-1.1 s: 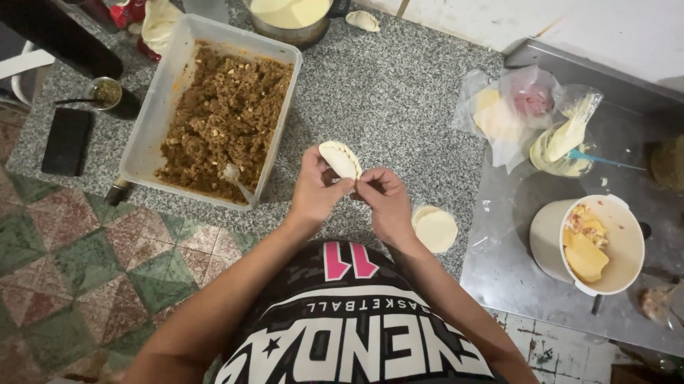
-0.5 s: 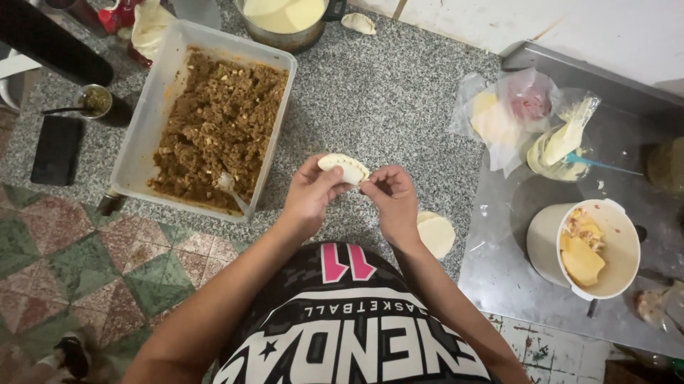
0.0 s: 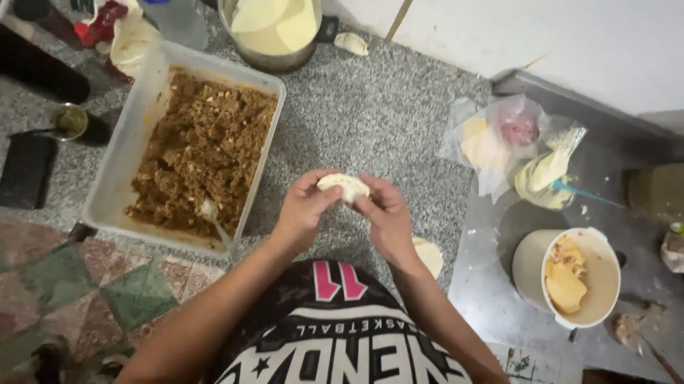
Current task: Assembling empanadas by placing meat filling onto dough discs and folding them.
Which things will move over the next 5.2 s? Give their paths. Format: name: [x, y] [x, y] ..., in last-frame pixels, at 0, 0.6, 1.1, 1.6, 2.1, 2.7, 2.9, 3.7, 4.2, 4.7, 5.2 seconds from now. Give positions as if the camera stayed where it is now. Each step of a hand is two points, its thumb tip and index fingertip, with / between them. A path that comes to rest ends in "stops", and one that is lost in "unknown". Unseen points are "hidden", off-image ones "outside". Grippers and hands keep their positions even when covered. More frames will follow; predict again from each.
crimped empanada: [343, 186] [388, 104] [391, 66] [379, 60] hidden hidden hidden [391, 63] stops
stack of dough discs with plastic separators: [426, 257] [426, 257] [426, 257] [426, 257] [426, 257] [426, 257] [426, 257] [426, 257] [411, 271] [345, 261] [377, 262]
left hand: [344, 187]/[340, 173] [323, 226]/[333, 195] [283, 259]/[294, 238] [271, 306]/[283, 284] [251, 314]/[258, 294] [252, 302]/[259, 283] [253, 304]/[258, 284] [265, 286]/[277, 267] [283, 296]/[297, 279] [308, 289]/[325, 251] [352, 282]/[354, 282]
right hand: [358, 196]/[363, 179] [392, 102]/[394, 99] [396, 73]/[403, 59] [370, 68]/[380, 48] [375, 45]/[375, 53] [362, 55]/[362, 52] [365, 63]/[365, 49] [419, 261]/[434, 239] [416, 270]/[422, 261] [398, 265]/[356, 238] [451, 283]/[404, 248]

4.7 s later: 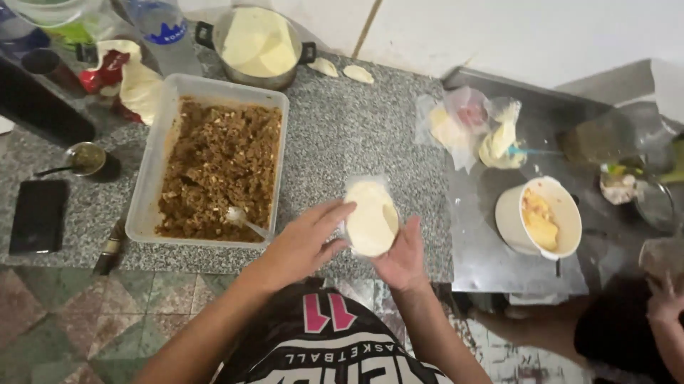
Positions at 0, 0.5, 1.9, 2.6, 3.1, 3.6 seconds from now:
stack of dough discs with plastic separators: [370, 218] [400, 206] [440, 243] [470, 245] stops
single dough disc: hidden hidden [406, 191] [414, 221] [430, 227] [440, 224]
left hand: [346, 243]/[356, 205] [381, 230]/[383, 229] [415, 185]/[410, 181] [430, 207]/[433, 205] [453, 211]/[445, 209] [430, 223]/[448, 216]
right hand: [414, 209]/[374, 197] [460, 207]/[416, 191] [446, 246]/[452, 236] [426, 219]/[407, 220] [451, 211]/[426, 213] [461, 212]/[436, 212]

